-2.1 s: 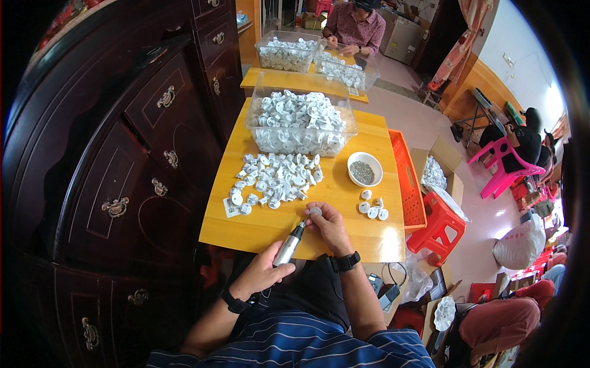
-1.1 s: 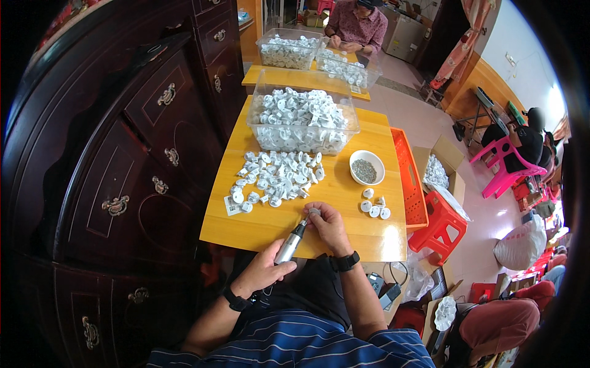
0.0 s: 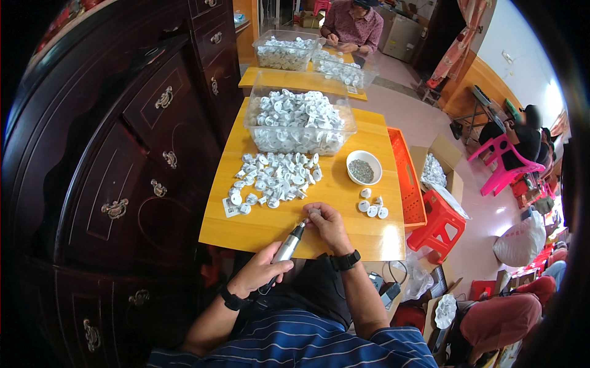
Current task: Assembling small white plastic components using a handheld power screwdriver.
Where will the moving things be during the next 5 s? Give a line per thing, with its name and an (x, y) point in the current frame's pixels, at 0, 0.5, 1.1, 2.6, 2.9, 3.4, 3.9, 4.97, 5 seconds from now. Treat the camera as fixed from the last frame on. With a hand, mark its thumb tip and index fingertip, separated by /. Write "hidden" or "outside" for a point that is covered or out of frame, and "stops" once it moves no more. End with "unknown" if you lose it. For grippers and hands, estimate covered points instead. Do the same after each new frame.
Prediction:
silver electric screwdriver: (287, 247) (281, 251) (276, 251) (277, 251) (277, 253) (276, 258) (268, 249) stops
small white plastic component: (314, 213) (356, 195) stops
left hand: (291, 263)/(293, 253) (286, 270)/(286, 251) (282, 270)/(280, 255) (283, 271)/(281, 250) (280, 273)/(281, 252) (272, 273)/(281, 261) (271, 268)/(274, 250) (275, 269)/(278, 251) (276, 269)/(279, 251)
right hand: (310, 212)/(305, 208) (370, 185)/(372, 178) (357, 167)/(360, 167) (303, 211)/(302, 207) (303, 216)/(302, 211) (305, 220)/(304, 212) (304, 203)/(306, 195) (313, 196)/(313, 190) (313, 197)/(313, 190)

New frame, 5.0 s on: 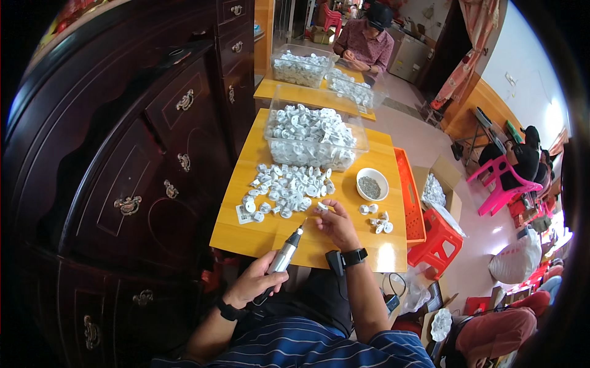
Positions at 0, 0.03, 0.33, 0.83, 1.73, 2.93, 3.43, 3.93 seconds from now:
small white plastic component: (322, 208) (322, 208) (324, 213) (320, 218) (312, 220) (308, 221) stops
right hand: (323, 209)/(323, 203) (323, 209)/(323, 203) (320, 211)/(322, 205) (314, 219)/(314, 213) (309, 219)/(307, 213) (306, 219)/(305, 215) stops

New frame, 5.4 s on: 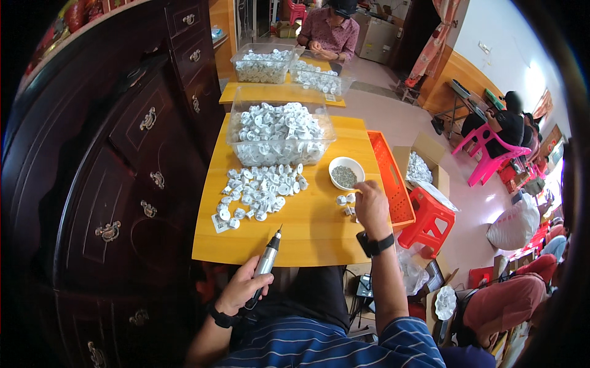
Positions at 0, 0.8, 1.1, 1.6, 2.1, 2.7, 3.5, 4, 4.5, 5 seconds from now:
small white plastic component: hidden hidden hidden hidden hidden hidden hidden hidden (306, 192) (312, 213)
right hand: (358, 193)/(355, 189) (339, 177)/(342, 177) (340, 176)/(343, 176) (343, 168)/(345, 168) (306, 211)/(305, 210) (294, 223)/(293, 220) (294, 219)/(292, 216) (298, 195)/(297, 190) (306, 192)/(306, 188) (308, 211)/(310, 208)

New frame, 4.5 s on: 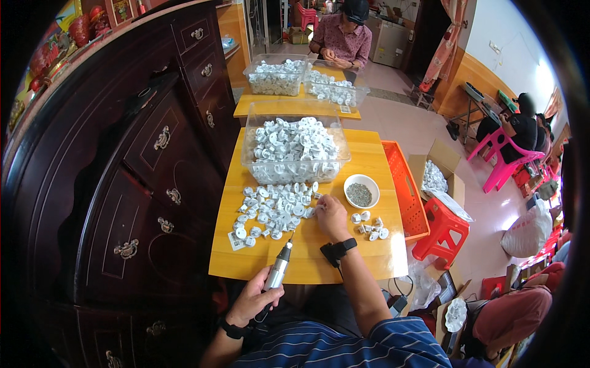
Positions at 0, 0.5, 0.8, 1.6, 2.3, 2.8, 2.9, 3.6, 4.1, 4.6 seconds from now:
silver electric screwdriver: (277, 272) (287, 273) (290, 274) stops
small white plastic component: (320, 207) (326, 229) (322, 235) (321, 235) (318, 238) (319, 238) (318, 239) (316, 241) (318, 241) (362, 231)
left hand: (283, 289)/(283, 272) (293, 290)/(292, 271) (298, 293)/(296, 272) (302, 290)/(298, 269) (303, 289)/(300, 269) (304, 290)/(300, 269) (303, 290)/(301, 269) (300, 288)/(300, 272) stops
right hand: (320, 207)/(321, 203) (322, 228)/(324, 225) (318, 234)/(321, 230) (319, 234)/(318, 230) (315, 236)/(312, 234) (314, 236)/(311, 235) (314, 237)/(311, 235) (312, 240)/(309, 237) (314, 240)/(312, 236) (361, 234)/(361, 225)

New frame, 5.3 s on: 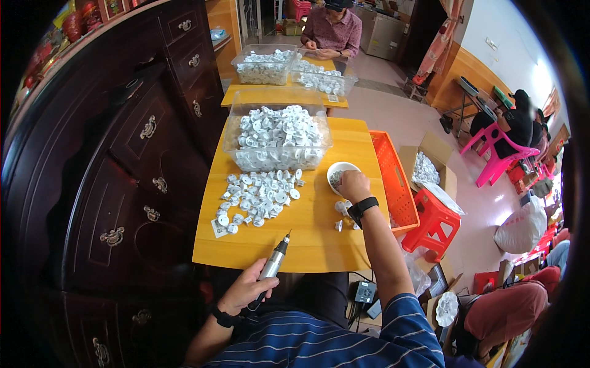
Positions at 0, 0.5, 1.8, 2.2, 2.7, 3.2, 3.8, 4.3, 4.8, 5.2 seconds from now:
silver electric screwdriver: (273, 263) (273, 265) (264, 266) (264, 265) (258, 265) (259, 263) (256, 262) (263, 261) (266, 262) (268, 264)
small white plastic component: hidden hidden hidden hidden hidden hidden (289, 208) (297, 217) (303, 221) (300, 222)
left hand: (278, 279)/(279, 264) (279, 280)/(280, 268) (271, 286)/(270, 265) (272, 283)/(265, 258) (258, 281)/(265, 271) (268, 280)/(261, 256) (265, 280)/(258, 259) (272, 280)/(264, 258) stops
right hand: (341, 182)/(344, 182) (347, 176)/(348, 176) (286, 225)/(283, 223) (284, 225)/(282, 221) (282, 225)/(279, 220) (280, 223)/(279, 217) (287, 212)/(289, 208) (298, 218)/(297, 213) (297, 219)/(299, 215) (296, 221)/(294, 215)

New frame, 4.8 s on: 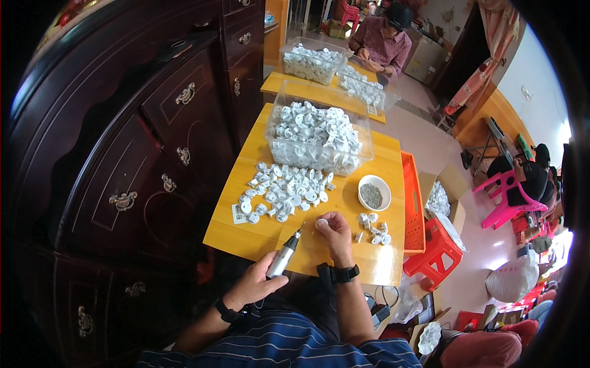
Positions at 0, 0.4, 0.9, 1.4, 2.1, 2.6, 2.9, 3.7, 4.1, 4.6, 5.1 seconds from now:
small white plastic component: (322, 224) (319, 224) (314, 225) (313, 226) (313, 227) (312, 228) (310, 227) (343, 226) (353, 222) stops
right hand: (319, 222)/(322, 217) (317, 223)/(316, 217) (311, 225)/(311, 220) (310, 225)/(309, 221) (310, 225)/(310, 221) (308, 227)/(308, 223) (307, 227)/(307, 224) (347, 228)/(347, 219) (370, 198)/(372, 196) (364, 192)/(366, 193) (367, 190)/(369, 190)

